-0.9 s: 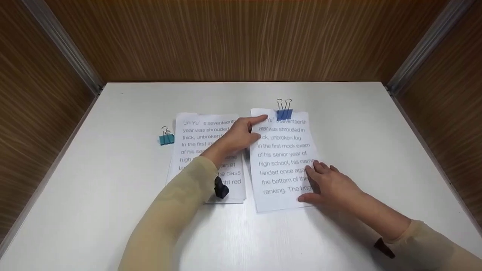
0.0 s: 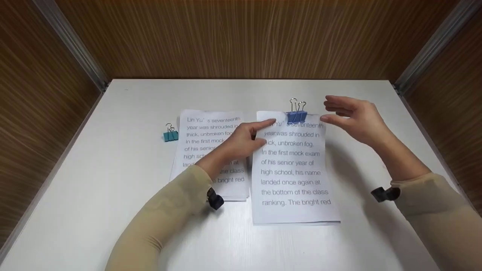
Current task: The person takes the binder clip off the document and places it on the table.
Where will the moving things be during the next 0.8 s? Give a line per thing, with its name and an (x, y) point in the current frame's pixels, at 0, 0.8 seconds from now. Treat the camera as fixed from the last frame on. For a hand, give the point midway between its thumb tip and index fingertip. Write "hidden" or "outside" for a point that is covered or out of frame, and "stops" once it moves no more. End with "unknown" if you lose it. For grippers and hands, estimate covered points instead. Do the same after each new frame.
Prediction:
right hand: (326, 107) (311, 100)

